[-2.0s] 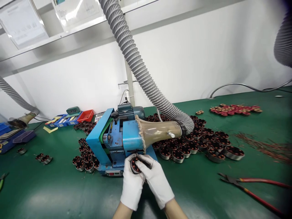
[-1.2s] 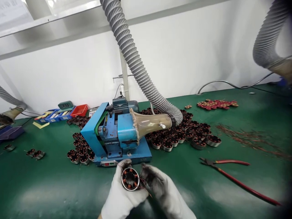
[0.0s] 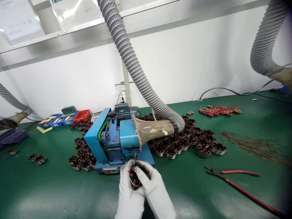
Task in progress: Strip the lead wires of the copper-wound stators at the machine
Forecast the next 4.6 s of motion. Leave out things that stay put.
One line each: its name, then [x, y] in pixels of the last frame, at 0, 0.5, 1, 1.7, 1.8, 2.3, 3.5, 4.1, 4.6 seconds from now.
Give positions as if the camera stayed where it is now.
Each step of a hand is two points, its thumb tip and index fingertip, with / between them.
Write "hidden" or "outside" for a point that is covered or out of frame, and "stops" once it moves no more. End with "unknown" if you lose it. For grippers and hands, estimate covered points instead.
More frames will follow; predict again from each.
copper-wound stator: [136, 176] [132, 159] [134, 170] [136, 181] [138, 183] [143, 192] [135, 167] [133, 158] [133, 167]
left hand: [140, 182]/[132, 162] [136, 165]/[132, 152] [138, 177]/[132, 162] [139, 182]/[130, 166] [141, 187]/[131, 169] [147, 197]/[137, 174] [140, 177]/[129, 162] [138, 162]/[132, 152] [139, 174]/[131, 162]
right hand: [134, 168]/[131, 163] [133, 153]/[130, 151] [134, 164]/[130, 162] [133, 172]/[130, 167] [134, 172]/[132, 170] [133, 170]/[135, 173] [137, 168]/[135, 158] [135, 154]/[130, 152] [136, 166]/[131, 160]

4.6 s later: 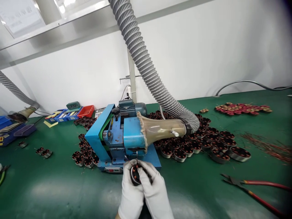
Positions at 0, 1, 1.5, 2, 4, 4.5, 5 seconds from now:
copper-wound stator: [136, 175] [121, 196] [52, 167] [49, 155] stops
copper-wound stator: [79, 161] [79, 161] [79, 161] [86, 198] outside [139, 205] [133, 189]
left hand: [143, 177]/[135, 164] [127, 199]/[122, 180] [62, 177]/[51, 170] [92, 199]/[93, 196] [147, 214]/[135, 190] [148, 203]/[135, 181] [140, 190]/[129, 169]
right hand: [139, 169]/[134, 162] [134, 190]/[129, 180] unknown

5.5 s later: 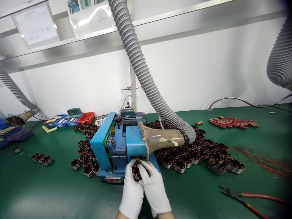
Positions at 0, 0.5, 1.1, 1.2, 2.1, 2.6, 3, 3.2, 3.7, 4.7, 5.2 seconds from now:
copper-wound stator: [137, 172] [138, 169] [140, 171] [140, 170] [141, 201] [142, 170] [142, 168] [142, 168] [144, 209] outside [137, 171]
left hand: [143, 173]/[136, 161] [144, 173]/[136, 161] [146, 173]/[138, 160] [146, 172]/[139, 159] [149, 207]/[137, 181] [142, 171]/[139, 163] [142, 170]/[139, 162] [143, 169]/[139, 162] [151, 217]/[141, 189] outside/[151, 201] [145, 176]/[137, 162]
right hand: [139, 164]/[135, 161] [140, 163]/[135, 161] [141, 162]/[137, 161] [142, 162]/[137, 161] [147, 186]/[146, 176] [137, 169]/[136, 162] [136, 167]/[135, 161] [137, 167]/[136, 161] [167, 188]/[154, 183] [167, 173]/[165, 171] [140, 166]/[137, 162]

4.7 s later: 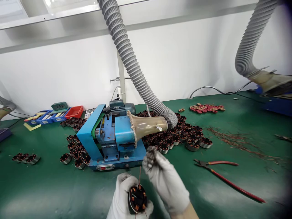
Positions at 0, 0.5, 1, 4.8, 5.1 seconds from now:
copper-wound stator: [137, 199] [125, 154] [126, 154] [16, 163] [16, 163]
copper-wound stator: [66, 159] [66, 159] [66, 159] hidden [133, 180]
left hand: [143, 200]/[138, 181] [133, 161]/[127, 150] [135, 162]/[128, 152] unknown
right hand: [151, 155]/[150, 153] [128, 153]/[126, 150] [129, 154]/[127, 152] [156, 167]/[154, 163] [132, 173]/[131, 166]

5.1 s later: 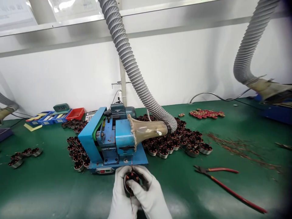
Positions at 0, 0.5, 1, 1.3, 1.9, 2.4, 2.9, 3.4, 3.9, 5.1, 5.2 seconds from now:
copper-wound stator: [132, 183] [127, 158] [128, 178] [125, 187] [128, 207] [131, 192] [127, 160] [128, 165] [129, 193] [128, 160] [128, 160]
left hand: [135, 187]/[128, 169] [133, 160]/[127, 151] [132, 177]/[128, 164] [136, 192]/[129, 172] [138, 209]/[128, 184] [136, 195]/[129, 175] [130, 163]/[126, 152] [132, 170]/[128, 157] [135, 197]/[128, 176] [132, 160]/[127, 152] [132, 160]/[127, 152]
right hand: [132, 176]/[131, 169] [129, 152]/[126, 152] [131, 170]/[128, 165] [141, 174]/[137, 168] [155, 174]/[149, 172] [148, 164]/[147, 161] [129, 154]/[125, 153] [132, 160]/[126, 158] [148, 164]/[146, 172] [129, 152]/[126, 152] [129, 152]/[126, 152]

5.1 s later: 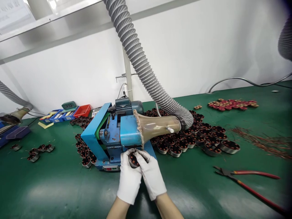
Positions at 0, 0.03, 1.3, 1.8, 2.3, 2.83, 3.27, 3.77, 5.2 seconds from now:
copper-wound stator: [134, 159] [134, 159] [49, 185] [37, 156] stops
copper-wound stator: hidden hidden hidden [75, 155] [85, 194] [125, 196] [134, 213] [145, 209] [132, 157]
left hand: [139, 159]/[133, 150] [139, 159]/[133, 150] [57, 179]/[51, 179] [78, 154]/[71, 148] [84, 199]/[87, 192] [106, 211]/[102, 187] [137, 218]/[131, 191] [148, 208]/[145, 189] [140, 161]/[134, 150]

